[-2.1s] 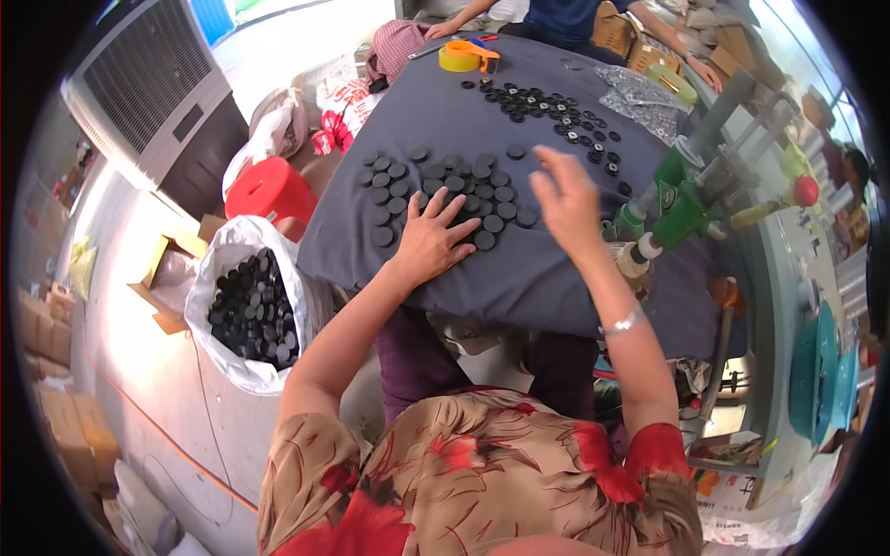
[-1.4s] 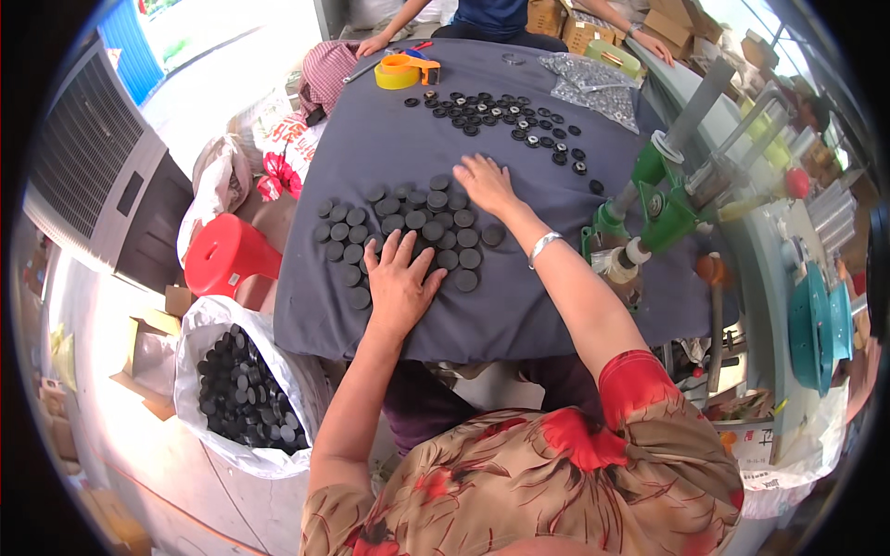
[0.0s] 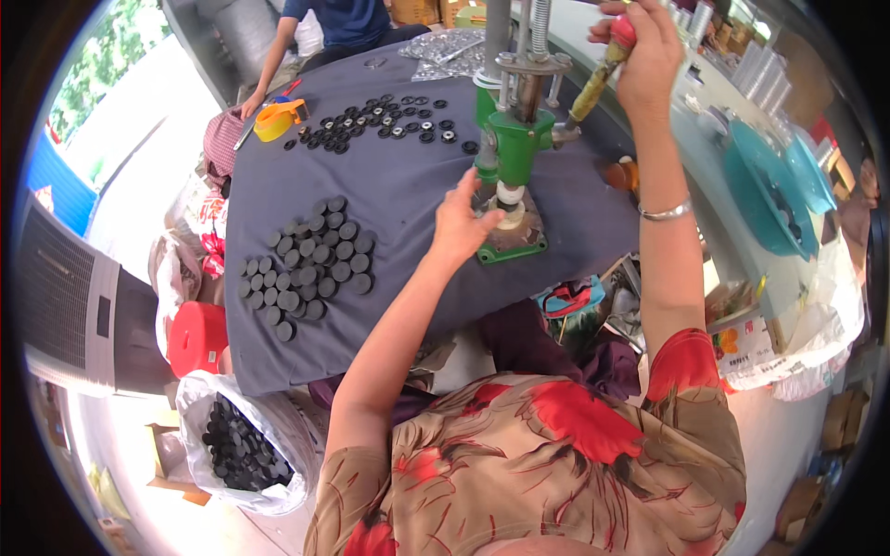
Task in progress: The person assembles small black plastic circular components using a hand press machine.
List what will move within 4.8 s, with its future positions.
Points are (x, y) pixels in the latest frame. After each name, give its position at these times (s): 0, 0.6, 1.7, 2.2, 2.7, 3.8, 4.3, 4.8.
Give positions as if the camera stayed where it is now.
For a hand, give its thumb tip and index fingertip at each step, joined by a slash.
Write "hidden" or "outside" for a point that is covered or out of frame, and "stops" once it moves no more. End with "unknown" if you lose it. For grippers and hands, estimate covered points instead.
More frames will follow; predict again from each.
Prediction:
press lever with red knob: (592, 88) (590, 92) (613, 77) (601, 82) (589, 86) (577, 72) (600, 80) (597, 73)
left hand: (497, 214)/(476, 170) (502, 209)/(491, 183) (456, 147)/(463, 131) (445, 155)/(446, 136) (409, 210)/(420, 192) (391, 149)/(393, 136) (397, 177)/(411, 160) (429, 142)/(421, 137)
right hand: (639, 6)/outside (640, 9)/(617, 3) (641, 19)/(629, 16) (620, 11)/(607, 17) (639, 2)/(620, 9) (642, 12)/(627, 14) (639, 15)/(620, 13) (650, 12)/(631, 17)

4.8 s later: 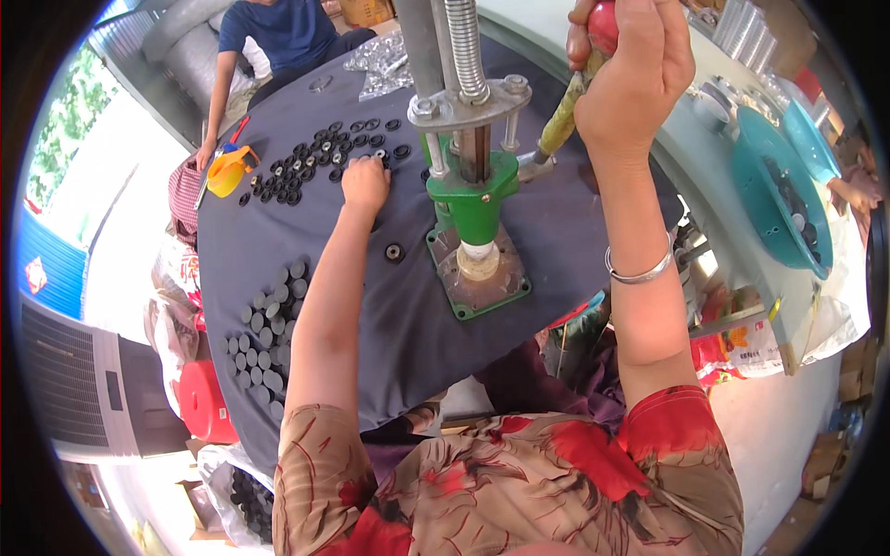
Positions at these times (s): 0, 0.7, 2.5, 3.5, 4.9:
left hand: (385, 174)/(376, 170) (378, 181)/(374, 173) (382, 164)/(367, 151) (431, 217)/(418, 187) (393, 260)/(390, 241)
right hand: outside/(606, 2) outside outside outside/(598, 4) outside

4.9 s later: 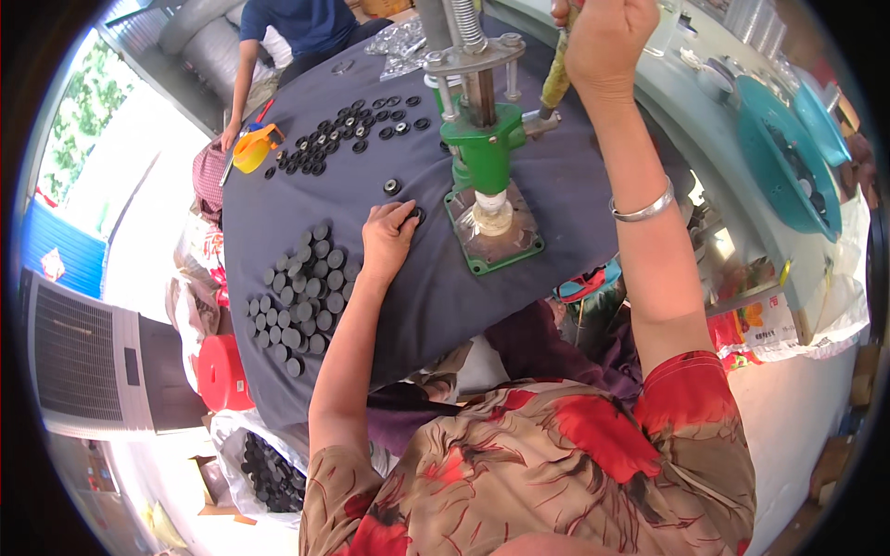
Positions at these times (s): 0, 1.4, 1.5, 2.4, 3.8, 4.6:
press lever with red knob: (556, 79) (559, 87) (574, 94) (586, 174) (562, 80) (563, 70)
black disc with metal insert: (416, 214) (478, 214) (478, 214) (480, 214) (323, 231) hidden
left hand: (414, 221)/(412, 203) (497, 220)/(465, 170) (498, 219)/(464, 169) (497, 221)/(458, 168) (330, 243)/(317, 228) (414, 135)/(403, 119)
right hand: outside outside (643, 4)/(615, 5) (660, 239)/(638, 221) outside outside

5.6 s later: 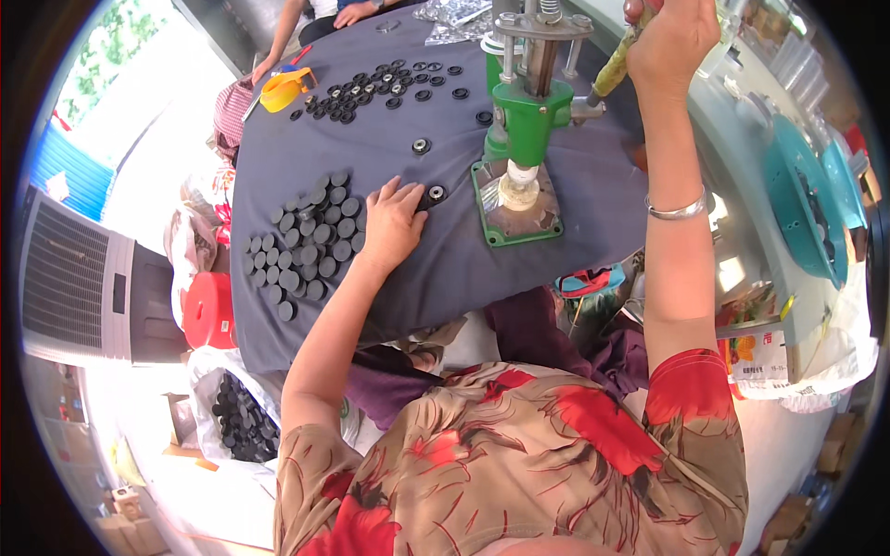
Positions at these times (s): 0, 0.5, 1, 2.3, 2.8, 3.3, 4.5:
press lever with red knob: (613, 68) (614, 67) hidden (637, 71) hidden hidden (616, 66)
left hand: (425, 214)/(421, 184) (416, 116)/(403, 99) (449, 118)/(436, 95) (438, 143)/(447, 127) (488, 135)/(496, 110) (399, 120)/(402, 107) (406, 142)/(403, 126)

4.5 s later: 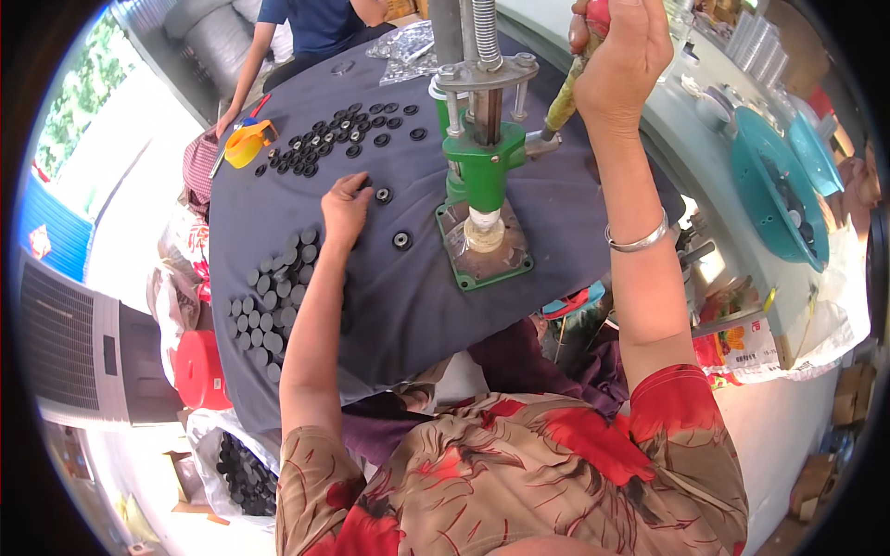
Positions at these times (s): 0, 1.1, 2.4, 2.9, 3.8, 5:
press lever with red knob: (565, 100) (563, 101) (568, 114) (578, 203) (569, 99) (563, 97)
black disc with metal insert: (382, 195) hidden (470, 228) (471, 223) (467, 222) hidden
plain black plastic disc: (362, 183) hidden (339, 242) stops
left hand: (369, 191)/(364, 175) (388, 206)/(385, 187) (483, 233)/(460, 190) (486, 237)/(454, 180) (480, 229)/(460, 185) (368, 160)/(360, 145)
right hand: outside outside (648, 6)/(616, 9) (619, 302)/(603, 285) outside outside

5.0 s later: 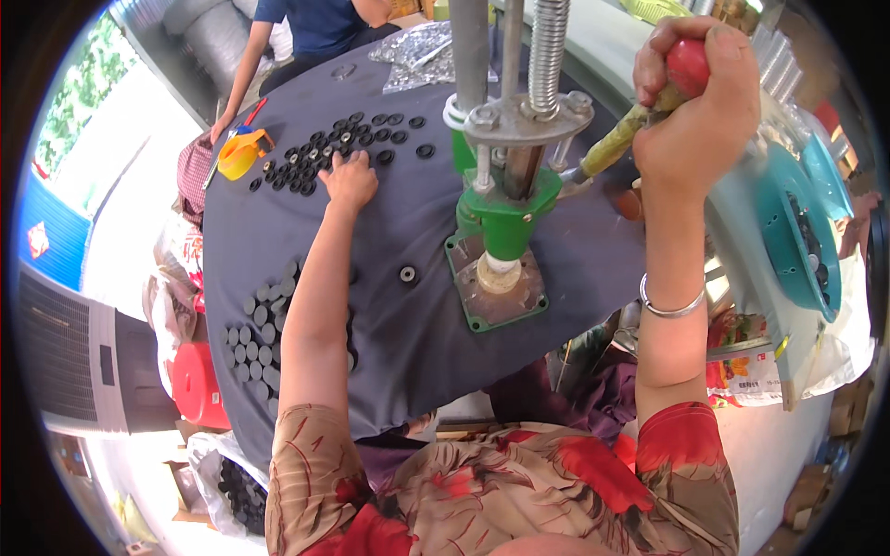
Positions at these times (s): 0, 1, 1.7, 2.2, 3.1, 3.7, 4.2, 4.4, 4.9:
press lever with red knob: (615, 142) (610, 135) (615, 133) (612, 140) (612, 149) (612, 121) (621, 144) (612, 136) (616, 149)
black disc with metal insert: hidden hidden (384, 202) (389, 207) (399, 217) stops
left hand: (369, 171)/(361, 154) (389, 140)/(369, 123) (401, 150)/(379, 132) (388, 206)/(389, 200) (384, 207)/(384, 187) (385, 170)/(388, 160) (389, 158)/(388, 162) (381, 166)/(379, 161) (365, 194)/(370, 187)
right hand: (726, 36)/(682, 28) (731, 47)/(686, 35) (714, 22)/(671, 16) (701, 23)/(662, 13) (698, 28)/(659, 20) (706, 10)/(664, 3) (702, 38)/(669, 35) (688, 22)/(659, 21) (686, 21)/(643, 20)

